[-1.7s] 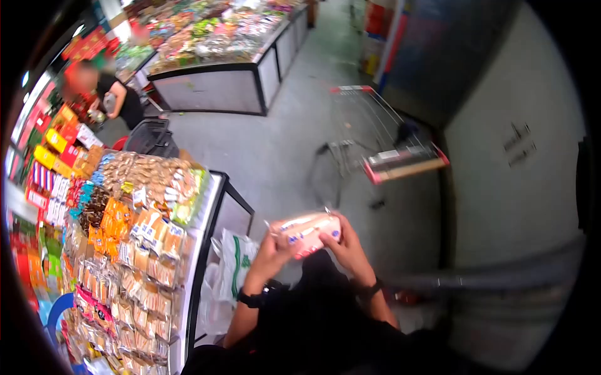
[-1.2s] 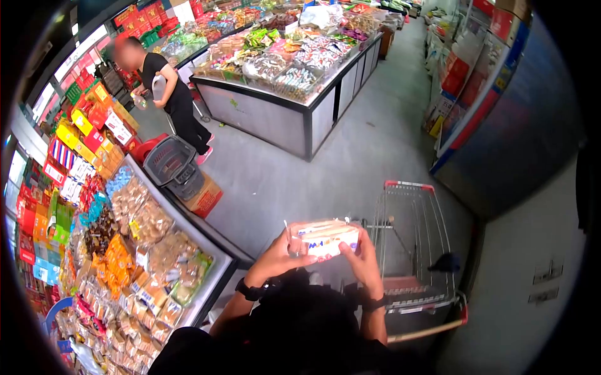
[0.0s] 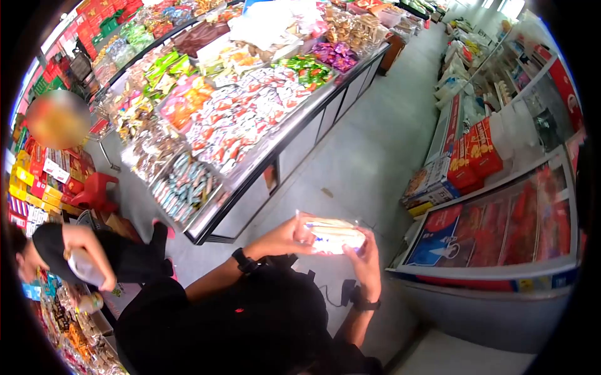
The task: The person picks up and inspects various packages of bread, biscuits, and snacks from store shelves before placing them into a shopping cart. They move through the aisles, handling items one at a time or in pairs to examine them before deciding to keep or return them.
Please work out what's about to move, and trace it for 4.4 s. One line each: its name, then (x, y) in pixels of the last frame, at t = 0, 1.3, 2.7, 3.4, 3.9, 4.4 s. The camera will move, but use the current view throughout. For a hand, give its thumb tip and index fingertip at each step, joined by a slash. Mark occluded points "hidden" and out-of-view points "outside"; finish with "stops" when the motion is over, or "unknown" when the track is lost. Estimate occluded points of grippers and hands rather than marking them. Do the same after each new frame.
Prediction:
pink wrapped bread pack: (333, 239) (410, 43) (401, 25) (410, 58) (388, 87) (347, 167)
pink wrapped bread pack: (329, 225) (405, 39) hidden (419, 67) (403, 94) (367, 193)
left hand: (313, 249)/(318, 221) (411, 42)/(401, 38) (405, 27)/(400, 28) (418, 60)/(416, 65) (400, 96)/(397, 104) (362, 180)/(356, 192)
right hand: (343, 243)/(355, 228) (417, 47)/(414, 45) (403, 23)/(396, 21) (407, 56)/(400, 56) (387, 77)/(374, 78) (347, 154)/(328, 155)

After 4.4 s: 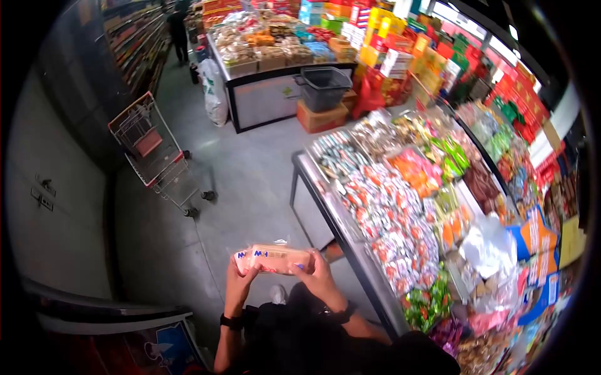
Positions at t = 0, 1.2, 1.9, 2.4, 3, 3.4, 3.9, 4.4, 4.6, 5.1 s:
pink wrapped bread pack: (281, 260) (267, 84) (346, 69) (379, 74) (421, 89) (456, 124) (465, 150) (464, 150) (464, 150) hidden
pink wrapped bread pack: (245, 261) (253, 91) (341, 66) (372, 75) (416, 91) (446, 120) (453, 155) (451, 157) (451, 157) hidden
left hand: (260, 263)/(253, 254) (257, 70)/(258, 74) (343, 53)/(347, 56) (380, 59)/(382, 63) (420, 73)/(422, 77) (452, 98)/(452, 102) (461, 130)/(465, 134) (438, 91)/(439, 94) (432, 79)/(434, 82) (430, 53)/(431, 54)
right hand: (293, 265)/(303, 252) (268, 72)/(278, 73) (350, 60)/(353, 65) (382, 63)/(384, 69) (424, 78)/(425, 82) (456, 111)/(454, 116) (468, 139)/(470, 147) (452, 110)/(454, 111) (438, 91)/(439, 93) (450, 66)/(450, 67)

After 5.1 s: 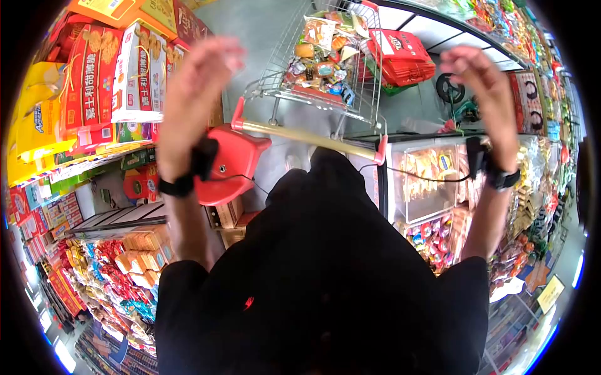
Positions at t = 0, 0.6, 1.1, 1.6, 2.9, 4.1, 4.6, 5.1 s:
orange cracker pack with blue oval label: (304, 50) (304, 50) (308, 52) (319, 37) (196, 314) (173, 302) (156, 281) (154, 282)
orange cracker pack with blue oval label: (325, 69) (325, 69) (320, 72) (335, 46) (175, 283) (155, 278) (148, 258) (148, 260)
left hand: (237, 60)/(242, 43) (325, 8)/(315, 6) (305, 58)/(304, 44) (327, 41)/(316, 40) (198, 325)/(191, 315) (172, 307)/(176, 306) (156, 281)/(162, 290) (152, 282)/(155, 289)
right hand: (459, 61)/(449, 50) (336, 40)/(337, 39) (327, 66)/(324, 61) (334, 44)/(345, 44) (165, 284)/(167, 278) (147, 279)/(151, 273) (140, 260)/(145, 253) (140, 263)/(140, 254)

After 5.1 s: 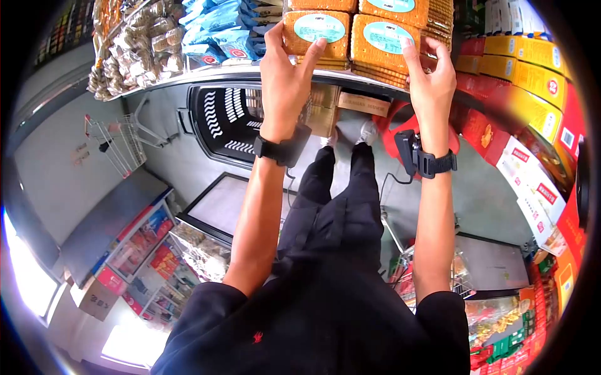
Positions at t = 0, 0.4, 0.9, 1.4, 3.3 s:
left hand: (325, 41)/(291, 24) (321, 43)/(291, 27) (263, 189)/(266, 185) (393, 355)/(400, 352) (451, 351)/(455, 347)
right hand: (404, 40)/(416, 42) (410, 40)/(436, 37) (419, 314)/(425, 314) (380, 320)/(383, 321) (449, 337)/(450, 335)

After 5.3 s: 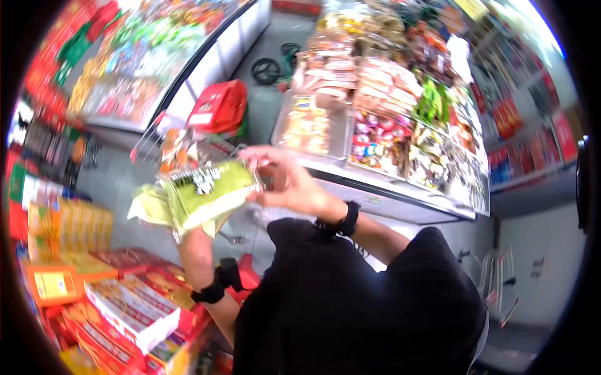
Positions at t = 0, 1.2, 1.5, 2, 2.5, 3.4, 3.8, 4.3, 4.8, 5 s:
green wrapped cake pack: (160, 208) (433, 182) (453, 198) (494, 213) (515, 195) (507, 183) (513, 176) (502, 133) (476, 102) (458, 98)
green wrapped cake pack: (212, 192) (478, 168) (496, 187) (522, 217) (529, 230) (524, 163) (516, 147) (513, 120) (492, 105) (483, 98)
left hand: (201, 224)/(195, 214) (447, 175)/(435, 166) (464, 198)/(456, 191) (502, 216)/(497, 212) (520, 200)/(517, 197) (511, 188)/(507, 186) (517, 180)/(514, 180) (507, 138)/(503, 137) (481, 103)/(476, 102) (463, 101)/(459, 100)
right hand: (255, 197)/(242, 156) (467, 185)/(467, 169) (486, 200)/(486, 190) (514, 223)/(514, 219) (527, 234)/(525, 234) (520, 167)/(517, 162) (512, 150)/(509, 147) (508, 118)/(506, 111) (488, 104)/(485, 100) (480, 98)/(475, 94)

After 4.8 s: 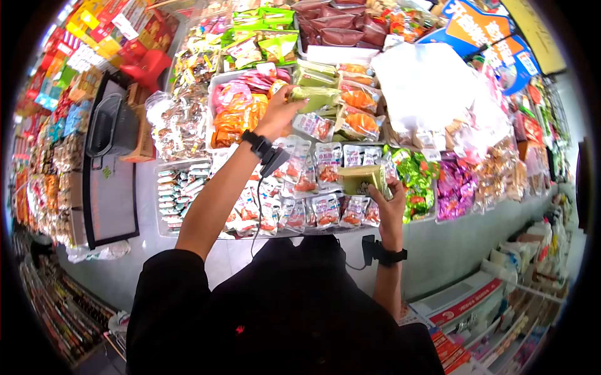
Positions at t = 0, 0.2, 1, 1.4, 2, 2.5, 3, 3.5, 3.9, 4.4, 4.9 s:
green wrapped cake pack: (315, 98) (318, 85) (317, 85) (317, 85) hidden hidden hidden hidden hidden hidden hidden
green wrapped cake pack: (362, 180) (361, 138) (322, 102) (307, 109) hidden hidden hidden hidden hidden hidden hidden
left hand: (307, 99)/(302, 88) (311, 88)/(305, 78) (291, 105)/(290, 91) (229, 254)/(231, 244) (177, 320)/(176, 316) (118, 300)/(118, 298) (79, 235)/(81, 231) (72, 154)/(76, 151) (85, 116)/(88, 113) unknown
right hand: (373, 186)/(383, 179) (368, 146)/(375, 139) (333, 109)/(338, 93) (336, 162)/(356, 135) (163, 316)/(153, 309) (110, 282)/(105, 277) (97, 219)/(94, 207) (80, 159)/(82, 145) (99, 112)/(105, 100) unknown

